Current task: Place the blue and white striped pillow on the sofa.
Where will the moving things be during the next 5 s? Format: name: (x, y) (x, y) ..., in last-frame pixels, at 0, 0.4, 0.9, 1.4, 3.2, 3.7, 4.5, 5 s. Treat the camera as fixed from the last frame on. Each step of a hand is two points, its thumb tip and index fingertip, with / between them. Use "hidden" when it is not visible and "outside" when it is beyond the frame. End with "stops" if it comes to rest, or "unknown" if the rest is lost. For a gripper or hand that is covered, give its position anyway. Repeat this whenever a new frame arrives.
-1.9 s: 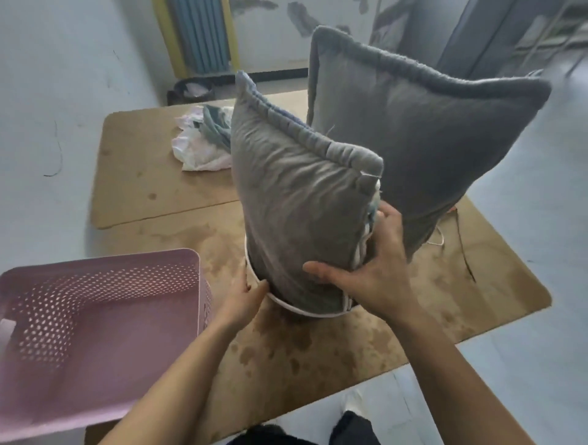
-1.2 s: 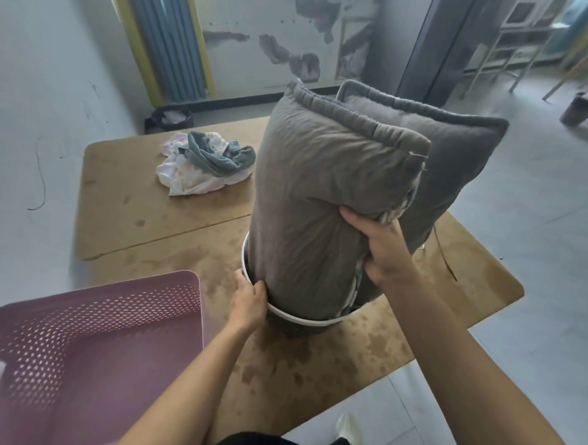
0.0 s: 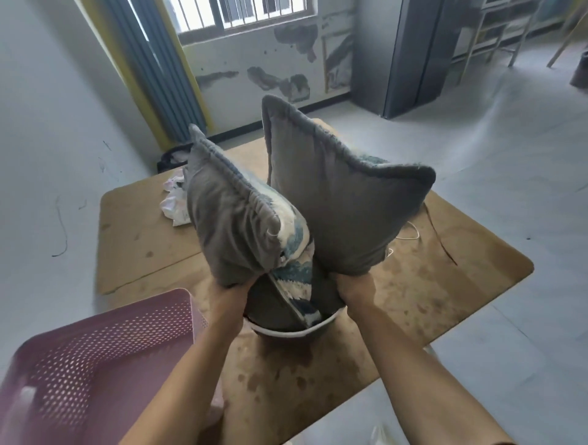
blue and white zigzag pillow with gray back: (253, 234) (221, 227) (186, 229) (213, 233) outside outside hidden hidden
gray pillow with zigzag front: (340, 193) (331, 210) (271, 195) (271, 195) (271, 195) hidden hidden hidden
dark perforated basket with white rim: (289, 332) (289, 332) (260, 318) (274, 316) (212, 324) hidden hidden hidden
left hand: (263, 269)/(244, 259) (229, 267)/(207, 255) (207, 253)/(186, 256) (238, 260)/(211, 261) (18, 217)/(22, 208) unknown
right hand: (327, 273)/(339, 277) (313, 260)/(321, 274) (283, 326)/(283, 279) (309, 331)/(314, 310) (220, 331)/(249, 317) unknown

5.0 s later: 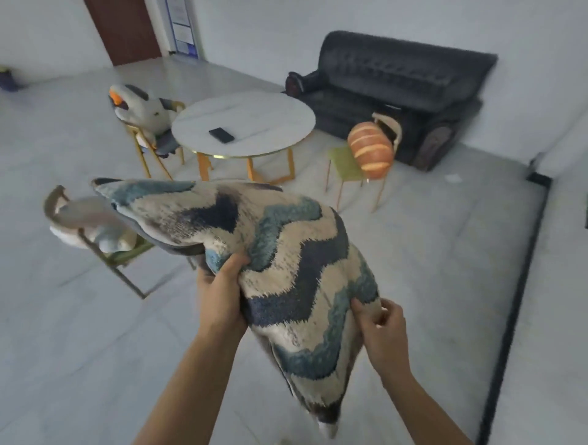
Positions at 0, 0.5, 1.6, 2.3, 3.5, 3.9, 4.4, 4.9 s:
blue and white zigzag pillow with gray back: (280, 271) (462, 151) (492, 58) (437, 41) (408, 61) (402, 79) (399, 94) (402, 85)
left hand: (247, 261)/(233, 243) (437, 154)/(453, 137) (487, 47)/(471, 53) (426, 38)/(410, 44) (400, 61)/(400, 60) (397, 78)/(397, 74) (389, 90)/(382, 90) (392, 86)/(384, 87)
right hand: (354, 299)/(373, 296) (499, 181)/(496, 189) (508, 66)/(508, 69) (445, 45)/(445, 43) (420, 69)/(422, 68) (413, 85)/(422, 82) (411, 97)/(422, 103) (408, 89)/(418, 82)

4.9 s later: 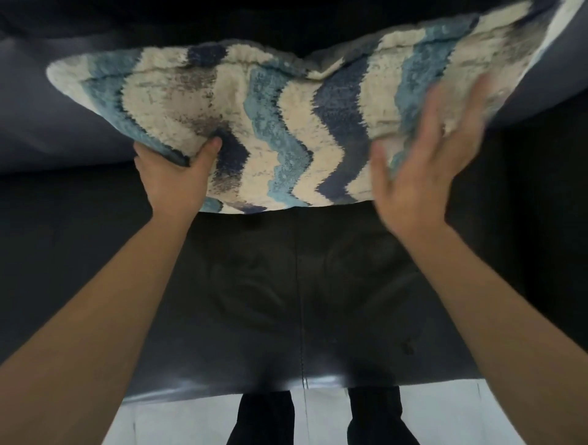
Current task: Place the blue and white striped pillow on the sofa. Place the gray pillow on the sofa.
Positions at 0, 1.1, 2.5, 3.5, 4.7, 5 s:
blue and white zigzag pillow with gray back: (303, 128) (318, 128) hidden hidden hidden hidden
left hand: (218, 134)/(158, 129) (275, 190)/(204, 167) unknown
right hand: (369, 140)/(456, 76) (357, 188)/(432, 168) unknown

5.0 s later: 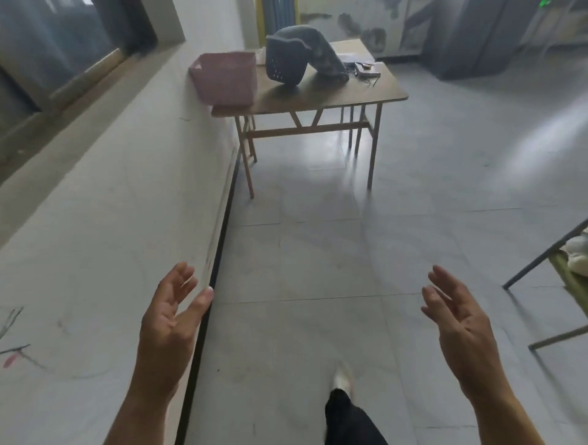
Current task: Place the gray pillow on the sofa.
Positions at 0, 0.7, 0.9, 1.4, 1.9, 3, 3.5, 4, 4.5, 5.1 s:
gray pillow with zigzag front: (314, 48) (314, 48) (314, 48) (314, 48) (303, 49) (320, 22) (347, 22) (365, 136) (461, 304) hidden
dark perforated basket with white rim: (286, 62) (286, 62) (286, 62) (286, 62) (284, 60) (276, 43) (276, 2) hidden hidden hidden
left hand: (207, 293)/(191, 261) (245, 96)/(231, 94) (248, 69)/(238, 68) (268, 38)/(264, 32) (279, 35)/(266, 35) (271, 18)/(279, 24) outside (363, 93)/(368, 107) (502, 233)/(477, 216) unknown
right hand: (430, 289)/(435, 263) (329, 89)/(335, 88) (319, 70)/(326, 69) (321, 47)/(326, 45) (311, 26)/(309, 42) outside (316, 33)/(323, 12) (321, 110)/(338, 111) (363, 261)/(382, 355) unknown

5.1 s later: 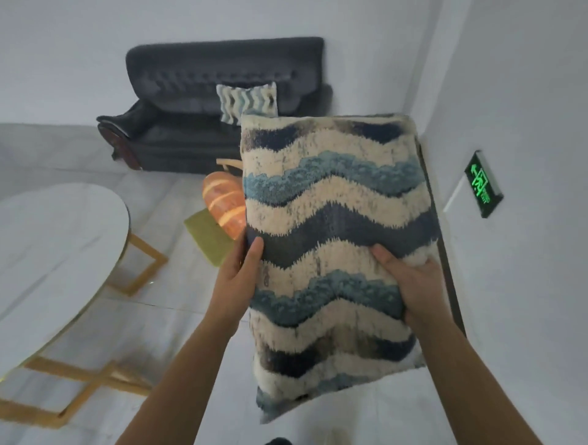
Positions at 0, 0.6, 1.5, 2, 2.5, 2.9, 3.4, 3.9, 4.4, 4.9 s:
gray pillow with zigzag front: (335, 248) (300, 82) (211, 32) (168, 26) (148, 26) (137, 37) (152, 62) (167, 92) (174, 87) (181, 97)
left hand: (256, 237)/(250, 221) (272, 102)/(262, 96) (201, 56)/(195, 53) (156, 48)/(152, 44) (139, 45)/(136, 44) (132, 48)/(124, 48) (148, 64)/(153, 60) (161, 97)/(161, 101) (165, 82)/(165, 81) (170, 98)/(160, 100)
right hand: (372, 251)/(384, 234) (320, 100)/(323, 90) (226, 49)/(226, 47) (184, 44)/(184, 38) (166, 41)/(167, 38) (150, 51)/(152, 45) (159, 75)/(158, 70) (177, 97)/(183, 96) (189, 82)/(194, 78) (192, 102)/(204, 100)

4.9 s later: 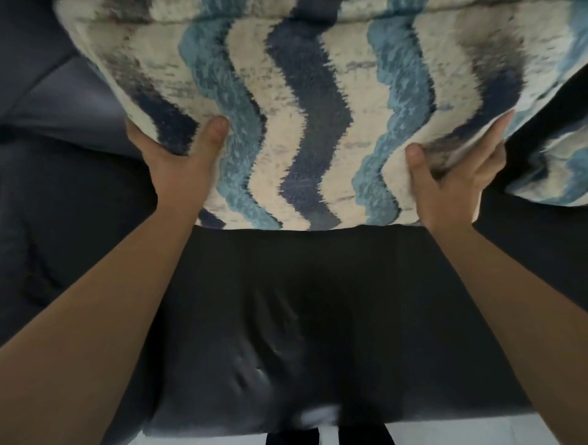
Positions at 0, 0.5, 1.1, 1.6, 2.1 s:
gray pillow with zigzag front: (312, 110) (315, 111) (318, 138) (316, 124) (314, 127)
left hand: (222, 121)/(128, 124) (217, 118)/(125, 127) (271, 212)/(215, 170) unknown
right hand: (411, 144)/(503, 120) (291, 175)/(292, 101) (380, 203)/(467, 164) (411, 169)/(511, 134) (350, 208)/(422, 156)

